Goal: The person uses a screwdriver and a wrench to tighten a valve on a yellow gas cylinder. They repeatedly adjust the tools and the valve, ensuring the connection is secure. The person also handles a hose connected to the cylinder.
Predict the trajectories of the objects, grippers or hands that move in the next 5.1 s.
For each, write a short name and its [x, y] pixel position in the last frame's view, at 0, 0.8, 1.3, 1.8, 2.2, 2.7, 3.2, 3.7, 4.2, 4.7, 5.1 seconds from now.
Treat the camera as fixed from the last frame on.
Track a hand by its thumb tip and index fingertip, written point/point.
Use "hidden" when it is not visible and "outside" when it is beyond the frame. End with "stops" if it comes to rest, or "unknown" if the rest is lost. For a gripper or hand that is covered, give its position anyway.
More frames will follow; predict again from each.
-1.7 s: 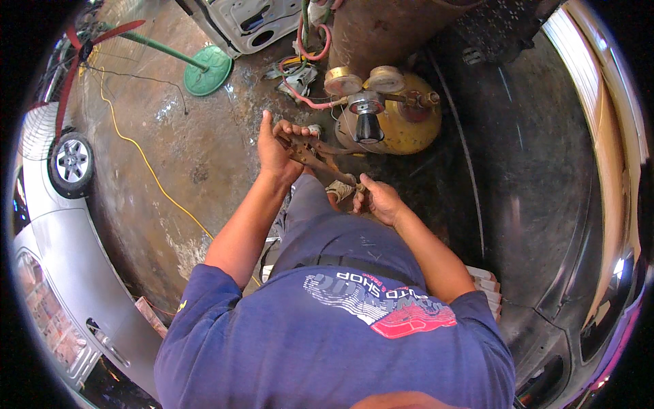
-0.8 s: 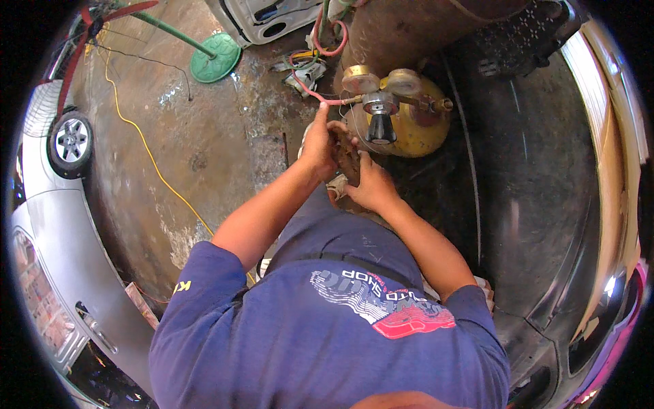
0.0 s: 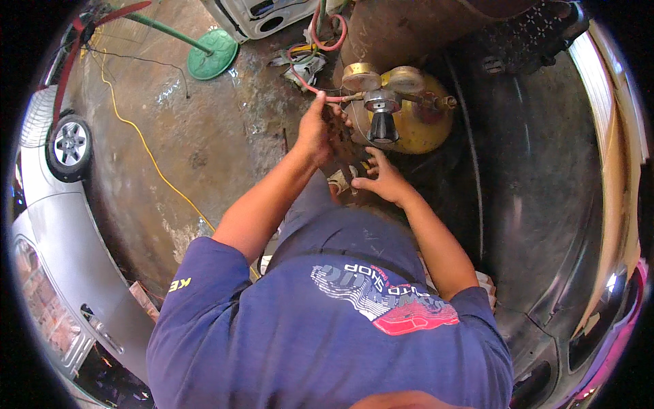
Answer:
rusty locking pliers: [341, 145] [354, 140] [360, 148] [371, 134] [373, 140] [370, 147] [374, 148] stops
left hand: [318, 92]/[337, 108] [323, 95]/[343, 110] [336, 98]/[355, 108] [356, 89]/[382, 98] [365, 87]/[394, 101] [359, 86]/[384, 94] [356, 77]/[385, 87] [367, 87]/[386, 88] [364, 83]/[383, 87] [364, 79]/[384, 85] [366, 84]/[389, 93]
right hand: [355, 180]/[367, 156] [384, 179]/[374, 192] [372, 189]/[388, 170] [365, 169]/[391, 132] [360, 170]/[388, 137] [368, 171]/[389, 139] [369, 164]/[390, 138] [369, 161]/[384, 144] stops

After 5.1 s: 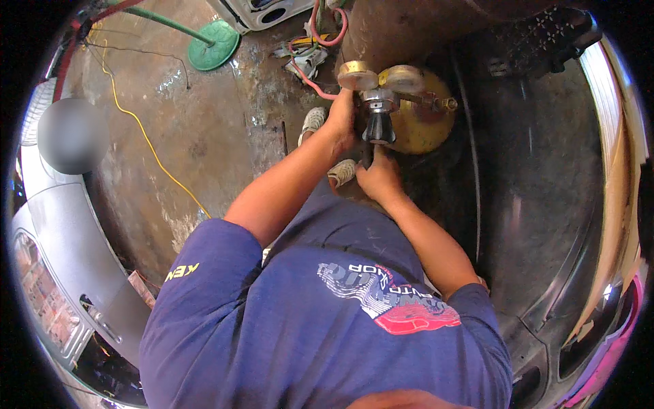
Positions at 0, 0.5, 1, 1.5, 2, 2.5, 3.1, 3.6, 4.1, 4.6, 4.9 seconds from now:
rusty locking pliers: [366, 149] [374, 135] [348, 156] [356, 157] hidden hidden [361, 73] [365, 32] [355, 20] [361, 14] [379, 31]
red rubber gas hose: [316, 89] [316, 89] [316, 89] [316, 89] [316, 89] [316, 89] [316, 89] [338, 47] [339, 58] [343, 56] [302, 0]
left hand: [357, 77]/[382, 87] [342, 70]/[367, 73] [349, 136]/[344, 136] [339, 130]/[331, 122] unknown
right hand: [359, 163]/[376, 142] [374, 147]/[387, 128] [361, 187]/[363, 164] [364, 210]/[400, 151] unknown

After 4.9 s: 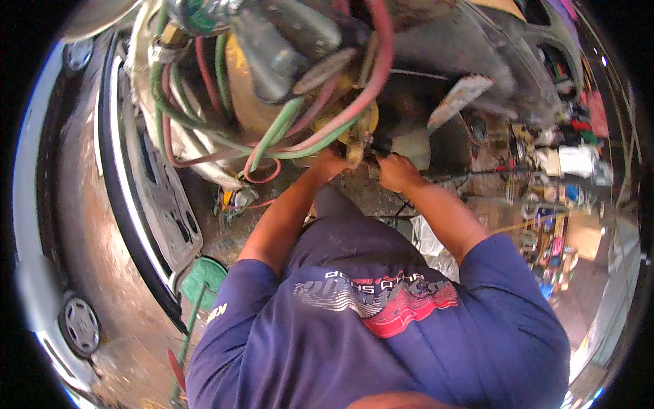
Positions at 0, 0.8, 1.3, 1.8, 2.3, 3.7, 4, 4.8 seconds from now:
rusty locking pliers: [374, 156] [434, 215] [399, 247] [402, 236] [397, 245] [392, 267] [392, 256] [406, 277]
red rubber gas hose: [266, 203] [382, 172] [390, 178] [386, 179] [378, 177] [365, 175] stops
left hand: [361, 169]/[357, 148] [393, 157]/[382, 151] [406, 160]/[395, 154] [407, 159]/[396, 152] [401, 157]/[391, 148] [396, 157]/[391, 141] [402, 160]/[396, 152] [408, 160]/[398, 144]
right hand: [388, 177]/[385, 169] [421, 230]/[419, 223] [389, 267]/[387, 267] [389, 251]/[387, 253] [388, 259]/[386, 261] [386, 285]/[384, 283] [384, 280]/[382, 277] [385, 288]/[383, 292]

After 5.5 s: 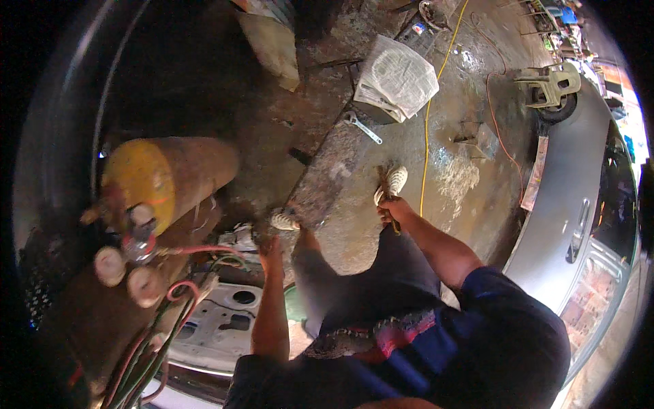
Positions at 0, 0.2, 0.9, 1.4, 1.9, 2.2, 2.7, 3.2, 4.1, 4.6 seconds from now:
rusty locking pliers: [386, 194] [403, 159] [414, 149] [428, 150] [418, 150] [446, 177] [422, 163] [382, 206] [382, 206] hidden
red rubber gas hose: [202, 248] [202, 248] [202, 248] [202, 248] [202, 248] [202, 248] [202, 248] [216, 247] [211, 250] [237, 268]
left hand: [273, 235]/[264, 236] [288, 211]/[286, 219] [332, 219]/[336, 220] [360, 221]/[364, 217] [351, 216]/[335, 223] [336, 244]/[325, 246] [240, 289]/[237, 282] [169, 257]/[168, 254] [161, 259]/[160, 252] [184, 263]/[176, 265]
right hand: [380, 204]/[382, 206] [396, 169]/[397, 172] [409, 138]/[406, 141] [425, 147]/[421, 147] [419, 153]/[417, 156] [435, 192]/[439, 188] [416, 182]/[414, 165] [405, 269]/[410, 252] [384, 251]/[388, 243] [360, 86]/[355, 83]

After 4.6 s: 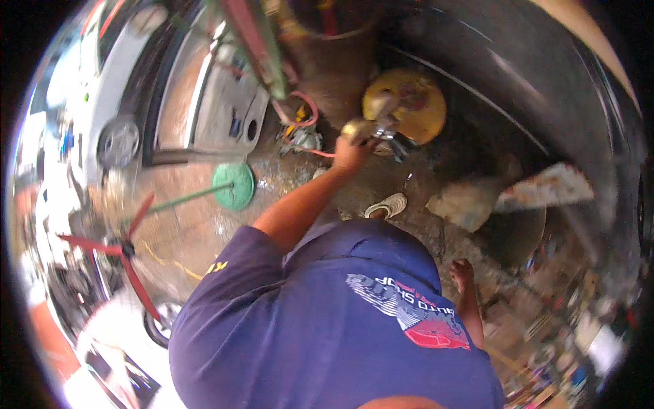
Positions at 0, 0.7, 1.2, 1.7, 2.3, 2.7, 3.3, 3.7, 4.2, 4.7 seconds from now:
red rubber gas hose: [322, 153] [319, 173] [229, 158] [258, 182] stops
thin metal tie wire: [378, 141] [378, 141] [378, 141] [349, 137] [353, 139] [352, 137] [344, 141] [346, 137] [343, 139] [345, 150]
left hand: [366, 141]/[362, 128] [351, 169]/[350, 166] [244, 171]/[242, 171] [339, 137]/[335, 134] [341, 139]/[340, 138] [341, 144]/[342, 145] [332, 132]/[335, 135] [336, 136]/[340, 135] stops
right hand: [444, 257]/[445, 252] [364, 155]/[380, 134] [369, 152]/[383, 134] [372, 153]/[386, 137] [387, 153]/[395, 139] [347, 157]/[350, 157] [342, 141]/[342, 142] [342, 139]/[346, 143] [338, 142]/[339, 144] [333, 135]/[336, 137]

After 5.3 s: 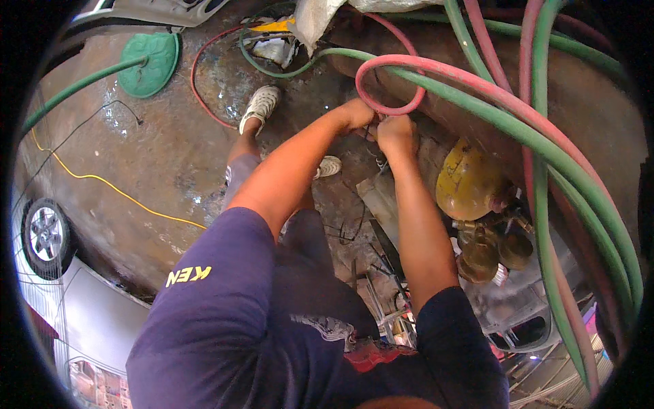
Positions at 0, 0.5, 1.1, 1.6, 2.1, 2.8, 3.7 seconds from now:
thin metal tie wire: [373, 131] [377, 113] [387, 120] [391, 130] [398, 136] [390, 135] [390, 133]
left hand: [384, 114]/[389, 119] [371, 113]/[376, 105] [376, 113]/[379, 109] [376, 126]/[380, 109] [382, 129]/[390, 115] [370, 128]/[376, 113] [366, 123]/[368, 114]
right hand: [385, 119]/[390, 122] [379, 114]/[387, 116] [388, 127]/[386, 130] [390, 147]/[389, 151] [407, 149]/[409, 141] [388, 149]/[391, 143] [390, 141]/[394, 140]

